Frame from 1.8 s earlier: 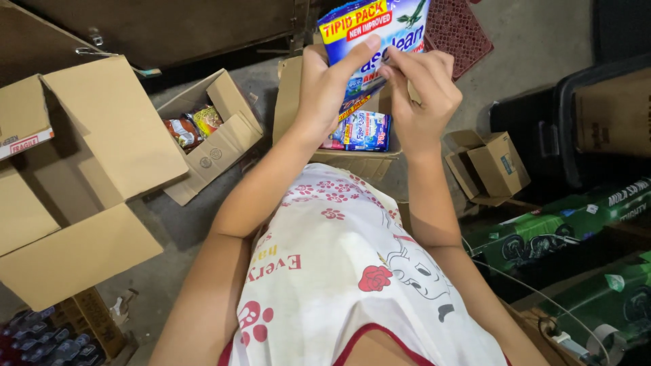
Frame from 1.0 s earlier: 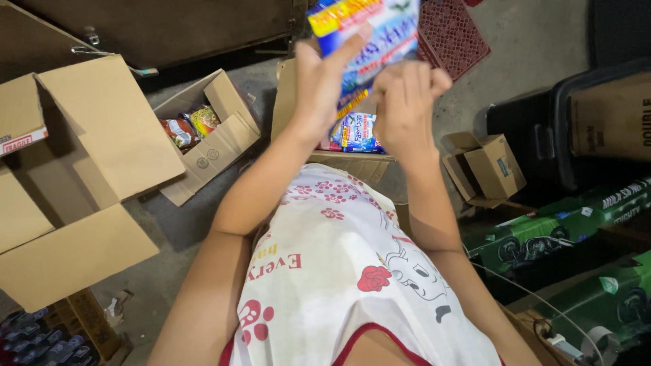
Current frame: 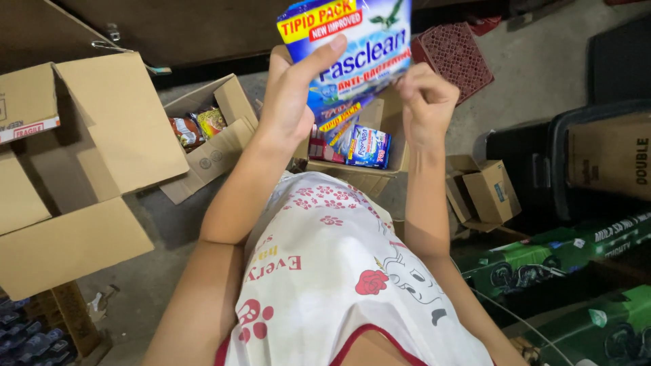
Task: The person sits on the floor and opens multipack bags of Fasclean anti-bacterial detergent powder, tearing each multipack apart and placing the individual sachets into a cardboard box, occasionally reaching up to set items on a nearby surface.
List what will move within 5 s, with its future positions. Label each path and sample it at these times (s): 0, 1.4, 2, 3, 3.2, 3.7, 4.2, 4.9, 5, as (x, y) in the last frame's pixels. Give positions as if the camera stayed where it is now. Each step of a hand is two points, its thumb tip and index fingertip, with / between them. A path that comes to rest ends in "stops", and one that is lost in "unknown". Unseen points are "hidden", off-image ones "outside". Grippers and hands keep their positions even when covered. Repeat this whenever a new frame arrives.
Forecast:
strip of blue Fasclean detergent sachets: (351, 56) (392, 100) (403, 113) (399, 113) (402, 111) (391, 89) (369, 89) stops
left hand: (336, 44)/(341, 29) (374, 124)/(381, 110) (391, 150)/(395, 126) (388, 146)/(392, 122) (397, 146)/(401, 126) (379, 115)/(386, 102) (356, 100)/(362, 83) (355, 94)/(358, 76) (355, 94)/(355, 75)
right hand: (401, 88)/(405, 87) (432, 123)/(432, 107) (403, 127)/(422, 126) (419, 120)/(420, 126) (426, 115)/(431, 121) (394, 145)/(399, 146) (425, 139)/(422, 129) (412, 133)/(448, 136) (421, 135)/(453, 136)

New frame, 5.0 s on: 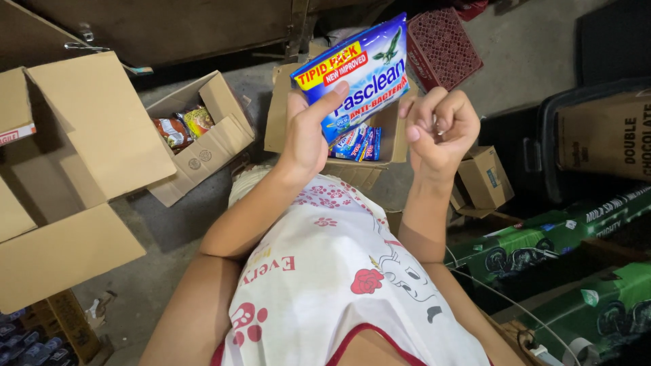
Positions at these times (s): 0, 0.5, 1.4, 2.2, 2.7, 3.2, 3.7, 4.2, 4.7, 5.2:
strip of blue Fasclean detergent sachets: (356, 79) (355, 78) (381, 48) (187, 93) (65, 95) (63, 82) (65, 82) (79, 80) (77, 77) (57, 58)
left hand: (342, 87)/(342, 68) (340, 85)/(344, 65) outside (166, 144)/(135, 63) outside outside/(15, 36) outside/(21, 35) (9, 68)/(37, 38) (6, 60)/(33, 34) outside/(14, 11)
right hand: (411, 126)/(443, 125) (432, 120)/(427, 111) (419, 86)/(425, 79) outside/(326, 30) outside outside outside outside outside outside/(123, 10)

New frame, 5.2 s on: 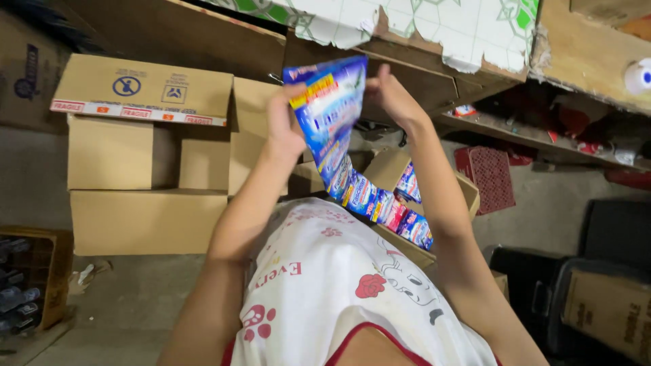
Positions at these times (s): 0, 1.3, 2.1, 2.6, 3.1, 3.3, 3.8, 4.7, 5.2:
strip of blue Fasclean detergent sachets: (330, 114) (367, 133) (338, 118) (320, 107) (308, 108) (318, 113) (363, 129) (407, 141) (382, 137)
left hand: (300, 88)/(323, 78) (383, 169)/(379, 148) (360, 142)/(356, 127) (330, 122)/(319, 98) (322, 115)/(312, 91) (307, 108)/(303, 85) (378, 164)/(380, 141) (397, 123)/(412, 121) (371, 113)/(386, 103)
right hand: (377, 70)/(353, 88) (406, 149)/(413, 149) (421, 151)/(418, 147) (375, 14)/(379, 15) (382, 31)/(373, 27) (359, 109)/(350, 103) (363, 110)/(377, 103) (240, 307)/(229, 304) (228, 312)/(237, 294)

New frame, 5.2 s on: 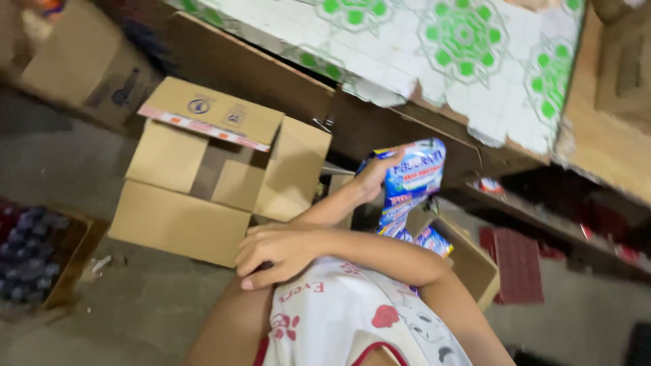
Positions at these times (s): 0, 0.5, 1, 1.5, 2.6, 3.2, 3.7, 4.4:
strip of blue Fasclean detergent sachets: (412, 175) (400, 160) (338, 129) (352, 145) (372, 151) (375, 149) (369, 139) (345, 123)
left hand: (405, 151)/(420, 146) (391, 129)/(412, 132) (307, 114)/(339, 109) (336, 141)/(363, 137) (377, 192)/(382, 159) (393, 200)/(392, 152) (376, 199)/(381, 152) (340, 125)/(351, 117)
right hand: (248, 289)/(258, 278) (238, 310)/(232, 316) (320, 188)/(323, 183) (373, 145)/(383, 138) (400, 154)/(408, 149) (406, 160)/(409, 155) (408, 161)/(420, 149) (416, 108)/(429, 100)

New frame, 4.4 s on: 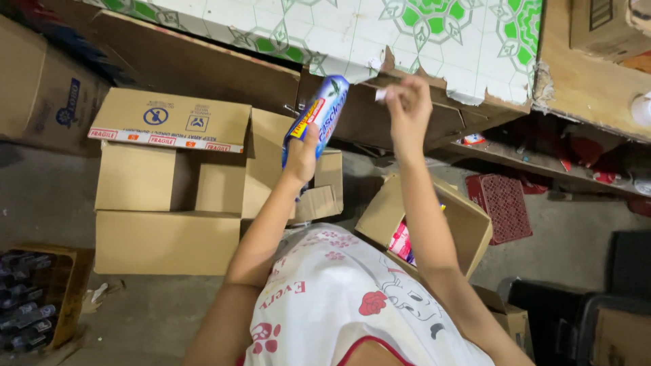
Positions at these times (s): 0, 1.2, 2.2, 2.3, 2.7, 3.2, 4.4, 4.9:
strip of blue Fasclean detergent sachets: (317, 120) (332, 129) (352, 170) (349, 170) (353, 158) (342, 152) (315, 129) (319, 131)
left hand: (313, 125)/(323, 111) (278, 97)/(324, 97) (352, 179)/(363, 165) (352, 184)/(362, 166) (360, 181)/(367, 170) (353, 174)/(359, 164) (314, 145)/(322, 127) (278, 113)/(303, 106)
right hand: (390, 91)/(402, 81) (360, 142)/(358, 128) (368, 172)/(377, 164) (371, 172)/(378, 165) (381, 168)/(382, 166) (367, 163)/(389, 155) (378, 67)/(386, 64) (353, 143)/(347, 133)

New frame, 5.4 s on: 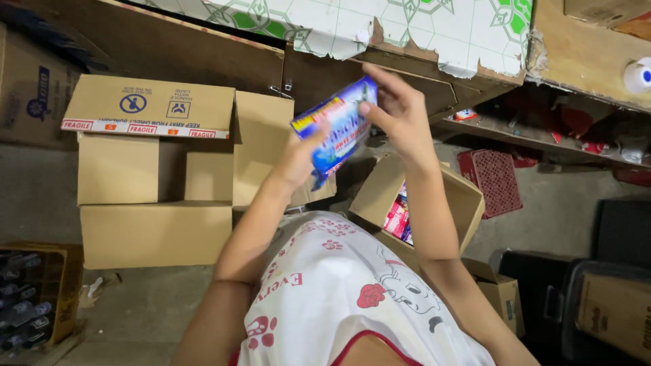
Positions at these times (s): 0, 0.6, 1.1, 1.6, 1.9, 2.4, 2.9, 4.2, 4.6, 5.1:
strip of blue Fasclean detergent sachets: (336, 126) (344, 131) (341, 127) (342, 127) (340, 124) (338, 121) (315, 105) (329, 113) (356, 128) (336, 133)
left hand: (332, 130)/(342, 112) (346, 147)/(355, 128) (346, 147)/(351, 127) (353, 147)/(358, 126) (349, 145)/(355, 129) (348, 140)/(352, 122) (330, 132)/(333, 121) (301, 108)/(310, 86) (360, 160)/(358, 120) (334, 144)/(332, 114)
right hand: (360, 110)/(361, 76) (363, 130)/(371, 122) (369, 126)/(379, 118) (365, 122)/(372, 120) (363, 126)/(372, 122) (362, 121)/(365, 119) (367, 112)/(373, 108) (383, 134)/(372, 120) (383, 98)/(378, 87) (359, 146)/(366, 121)

